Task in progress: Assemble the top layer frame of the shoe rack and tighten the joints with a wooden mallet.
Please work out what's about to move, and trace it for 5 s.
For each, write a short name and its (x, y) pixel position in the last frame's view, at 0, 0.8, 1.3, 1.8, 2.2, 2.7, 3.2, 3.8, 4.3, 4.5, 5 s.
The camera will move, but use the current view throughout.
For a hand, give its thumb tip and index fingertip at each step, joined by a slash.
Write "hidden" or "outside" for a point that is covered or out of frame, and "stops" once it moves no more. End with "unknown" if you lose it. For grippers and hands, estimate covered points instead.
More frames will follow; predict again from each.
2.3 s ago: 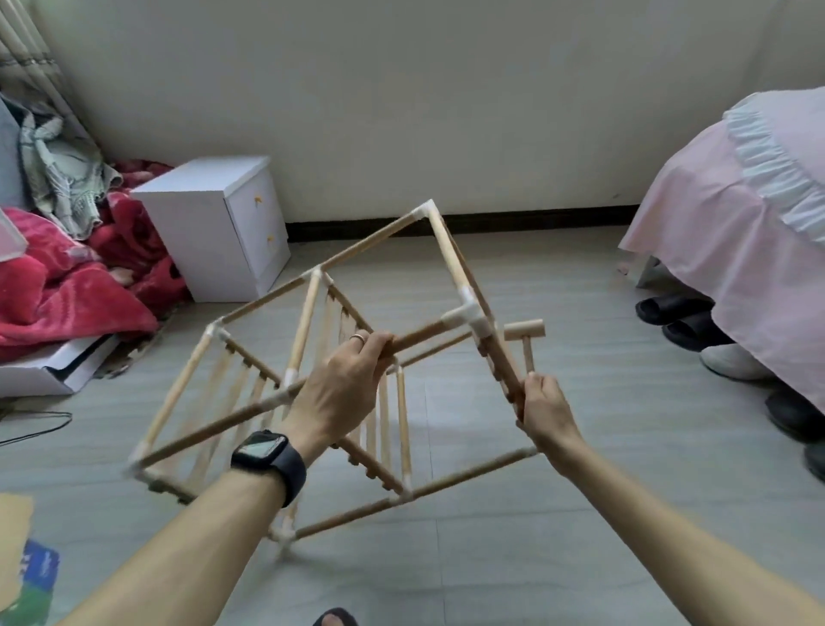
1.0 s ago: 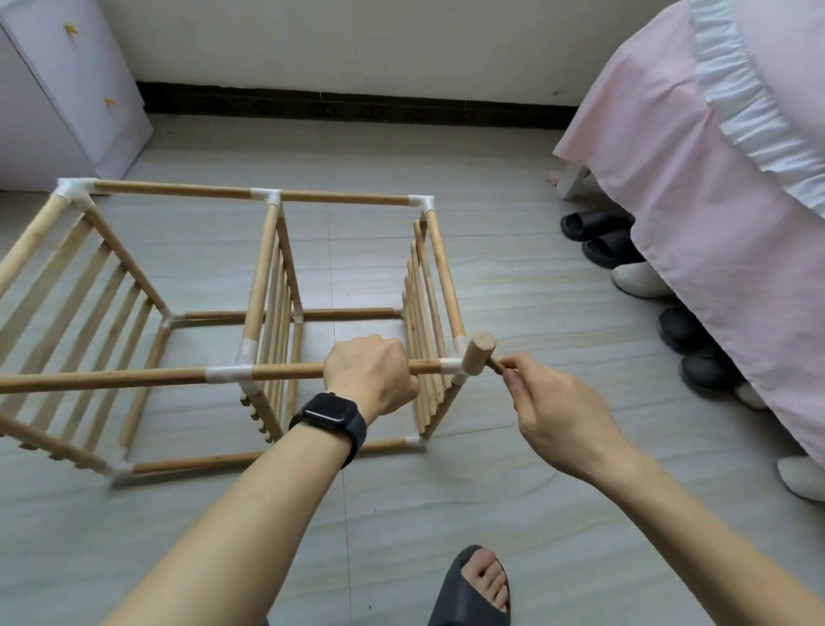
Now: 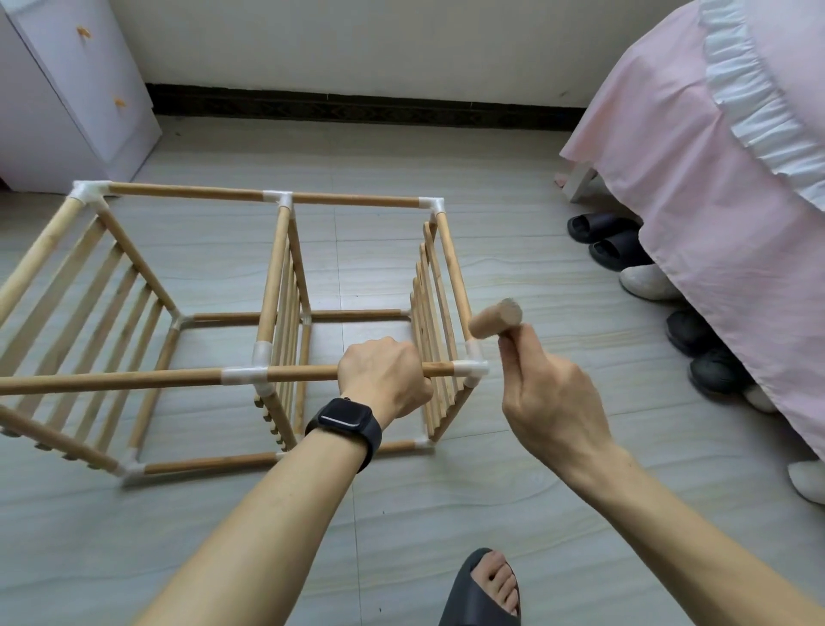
wooden slatted shoe rack: (281, 329) (275, 334) (246, 333) (237, 338) (244, 336) (241, 337) (236, 336) (189, 366) (227, 370) (242, 372) (268, 328)
small wooden mallet: (503, 328) (367, 334) (295, 347) (298, 348) (297, 347) (289, 337) (293, 351) (53, 372) outside outside (10, 406)
left hand: (414, 361)/(401, 378) (260, 304)/(252, 300) (206, 348)/(186, 402) (210, 343)/(192, 398) (209, 343)/(192, 398) (208, 343)/(191, 398) (208, 342)/(198, 387) (26, 388)/(15, 342) (13, 430)/(30, 431) (72, 439)/(84, 438) (118, 436)/(126, 427)
right hand: (500, 348)/(498, 348) (359, 334)/(366, 350) (297, 343)/(308, 354) (294, 349)/(305, 354) (292, 351)/(306, 364) (273, 330)/(304, 330) (295, 334)/(320, 353) (128, 353)/(136, 356) outside outside outside/(41, 353)

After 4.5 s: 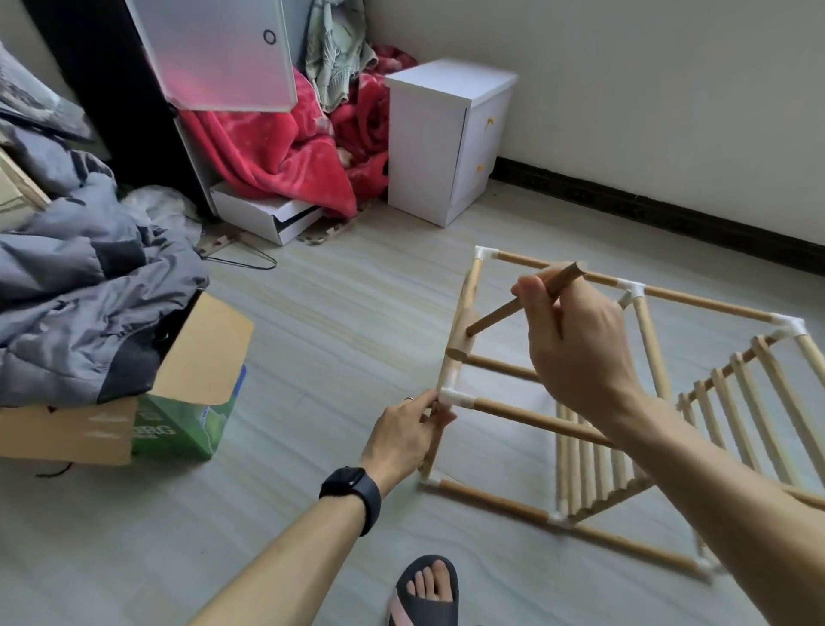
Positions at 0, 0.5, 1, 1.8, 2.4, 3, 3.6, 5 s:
wooden slatted shoe rack: (599, 432) (632, 408) (647, 408) (651, 408) (659, 414) (663, 497) (649, 465) (670, 484)
small wooden mallet: (490, 320) (506, 385) (547, 394) (523, 386) (673, 377) (659, 384) (526, 289) (750, 352)
left hand: (454, 407)/(448, 407) (474, 421)/(470, 415) (475, 421)/(471, 414) (474, 425)/(472, 419) (494, 336)/(486, 320) (486, 349)/(476, 341) (473, 351)/(476, 341) (483, 342)/(497, 292)
right hand: (530, 272)/(523, 292) (529, 344)/(529, 359) (590, 429)/(570, 428) (566, 439)/(559, 440) (702, 416)/(691, 439) (691, 424)/(682, 444) (552, 307)/(552, 320) (771, 401)/(750, 411)

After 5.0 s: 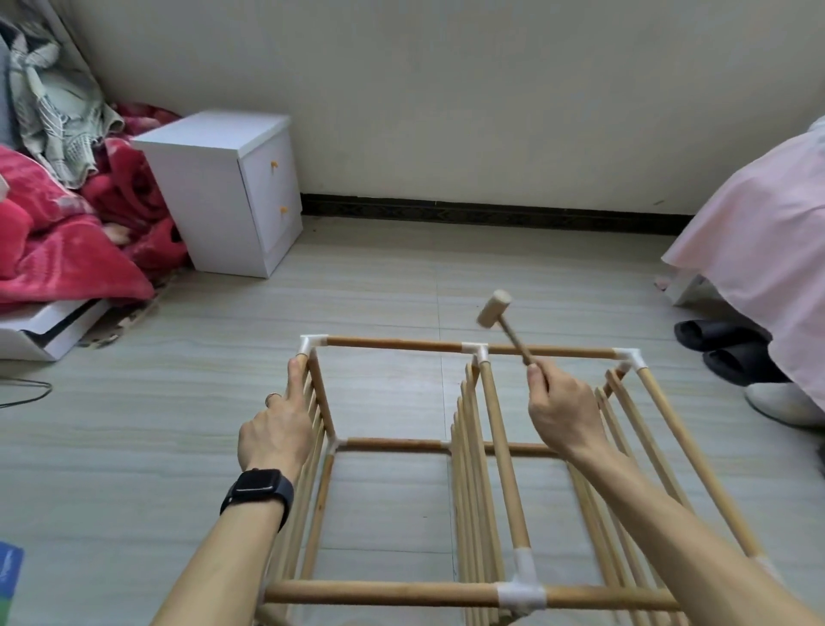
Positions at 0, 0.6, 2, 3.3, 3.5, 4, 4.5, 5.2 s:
wooden slatted shoe rack: (483, 478) (479, 473) (450, 470) (458, 473) (463, 469) (464, 427) (466, 457) (468, 464)
small wooden mallet: (508, 330) (512, 376) (634, 331) (546, 344) (551, 268) (516, 281) (507, 307) (500, 292)
left hand: (289, 407)/(286, 350) (297, 403)/(300, 350) (459, 431)/(466, 425) (403, 432)/(394, 414) (415, 339)/(409, 332) (430, 307)/(427, 307) (483, 367)/(449, 348) (470, 405)/(462, 382)
right hand: (533, 366)/(525, 380) (539, 414)/(527, 426) (662, 364)/(654, 381) (575, 394)/(569, 407) (578, 310)/(571, 326) (534, 308)/(534, 323) (525, 334)/(521, 349) (521, 325)/(521, 340)

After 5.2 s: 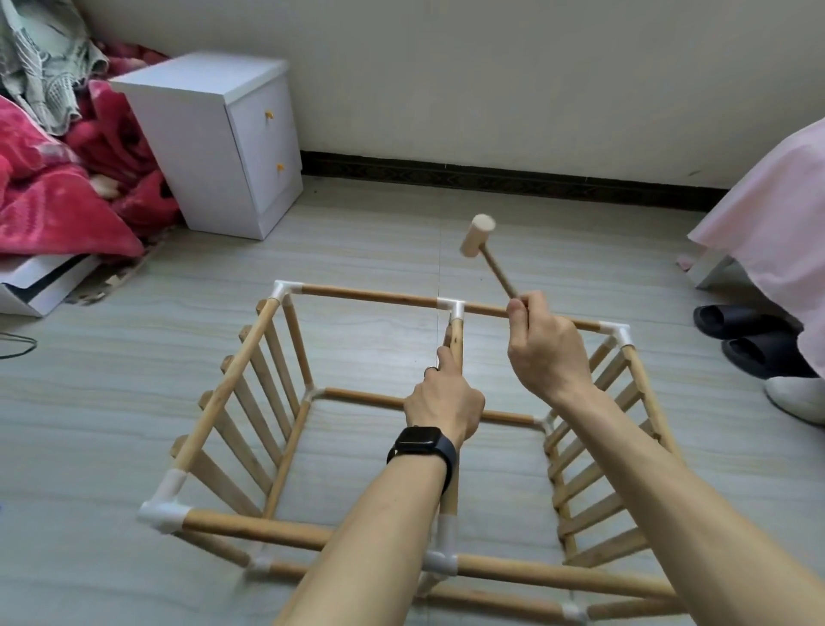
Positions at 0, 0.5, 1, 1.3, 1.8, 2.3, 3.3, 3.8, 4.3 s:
wooden slatted shoe rack: (445, 452) (445, 455) (443, 456) (443, 448) (443, 442) (439, 412) (429, 413) (431, 416) (428, 410)
small wooden mallet: (492, 263) (498, 266) (602, 307) (681, 312) (650, 333) (648, 314) (705, 510) (718, 510) (710, 498)
left hand: (452, 389)/(446, 362) (450, 391)/(445, 364) (451, 380)/(450, 319) (450, 383)/(451, 319) (451, 378)/(450, 316) (444, 351)/(445, 293) (568, 469)/(563, 480) (570, 469)/(563, 480) (571, 489)/(573, 469)
right hand: (513, 303)/(514, 320) (514, 312)/(514, 329) (626, 343)/(616, 366) (694, 361)/(685, 382) (687, 355)/(671, 384) (671, 347)/(647, 366) (771, 586)/(757, 619) (778, 593)/(757, 622) (762, 572)/(730, 603)

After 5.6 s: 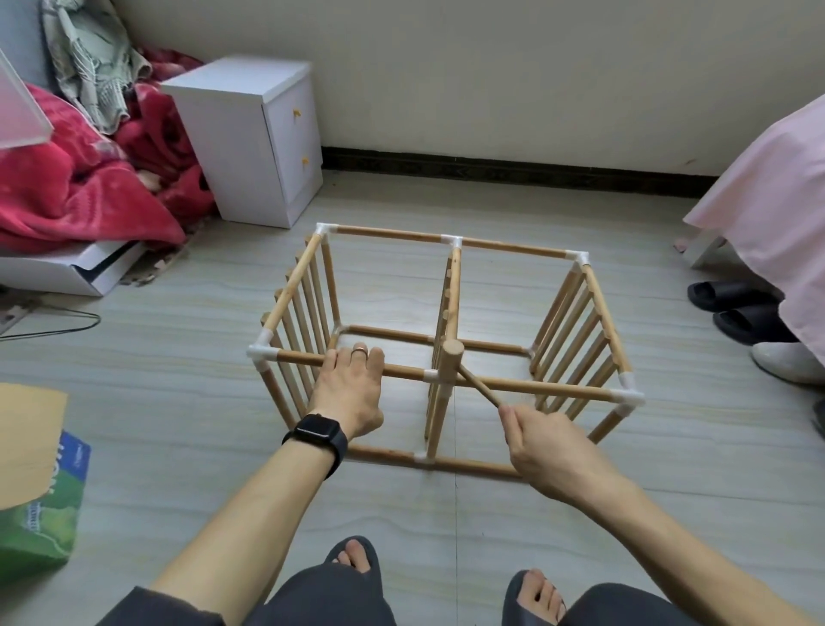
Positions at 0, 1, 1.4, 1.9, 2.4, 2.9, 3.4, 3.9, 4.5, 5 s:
wooden slatted shoe rack: (445, 348) (481, 354) (472, 342) (471, 342) (480, 355) (497, 371) (486, 358) (486, 355) (496, 374) (496, 399)
small wooden mallet: (472, 378) (511, 314) (355, 361) (333, 366) (392, 325) (403, 374) (338, 246) (337, 258) (521, 319) (507, 336)
left hand: (369, 390)/(376, 360) (337, 403)/(290, 366) (326, 388)/(324, 390) (328, 390)/(323, 395) (339, 444)/(338, 435) (335, 335)/(315, 320) (328, 344)/(319, 325) (330, 344)/(320, 324) (343, 364)/(310, 361) (334, 417)/(334, 414)
right hand: (502, 401)/(508, 434) (536, 347)/(530, 378) (392, 376)/(403, 398) (372, 378)/(394, 403) (411, 349)/(418, 378) (427, 392)/(435, 430) (361, 275)/(371, 300) (361, 278)/(371, 301) (530, 353)/(520, 382) (528, 360)/(526, 398)

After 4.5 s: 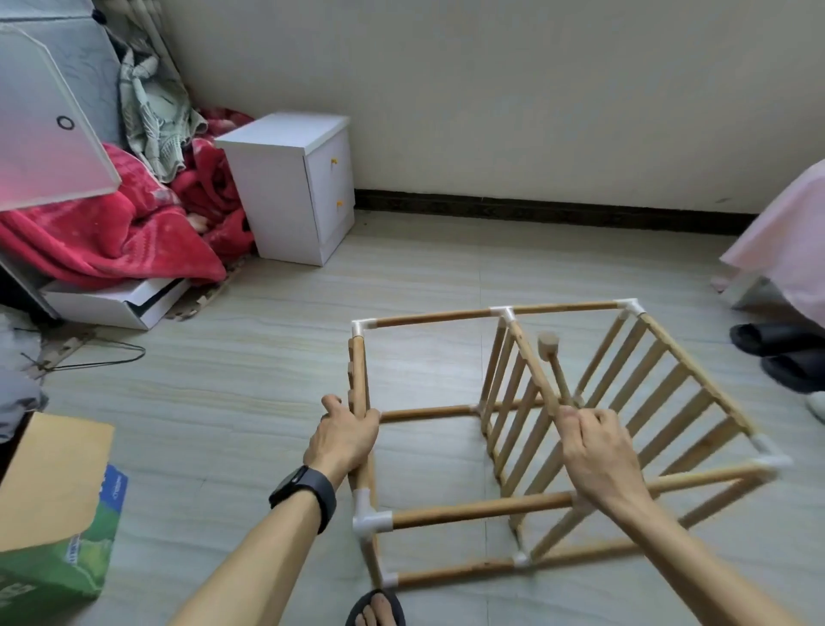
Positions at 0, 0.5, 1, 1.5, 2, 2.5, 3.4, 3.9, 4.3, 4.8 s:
wooden slatted shoe rack: (531, 426) (532, 453) (458, 374) (492, 352) (542, 350) (550, 354) (547, 356) (508, 353) (452, 358) (455, 358)
small wooden mallet: (557, 369) (543, 388) (576, 310) (640, 380) (718, 383) (778, 323) (796, 301) (762, 286) (643, 227) (694, 214)
left hand: (375, 409)/(343, 405) (367, 465)/(366, 461) (352, 187)/(362, 229) (549, 232)/(539, 205) (603, 282)/(596, 255) (615, 281)/(612, 245) (608, 278)/(613, 243) (527, 283)/(540, 243) (438, 231)/(423, 211) (570, 297)/(560, 244)
right hand: (567, 405)/(557, 435) (565, 413)/(564, 454) (578, 340)/(549, 373) (632, 401)/(604, 416) (728, 429)/(685, 451) outside outside (822, 343)/(786, 376) (677, 280)/(655, 253) (765, 144)/(723, 174)

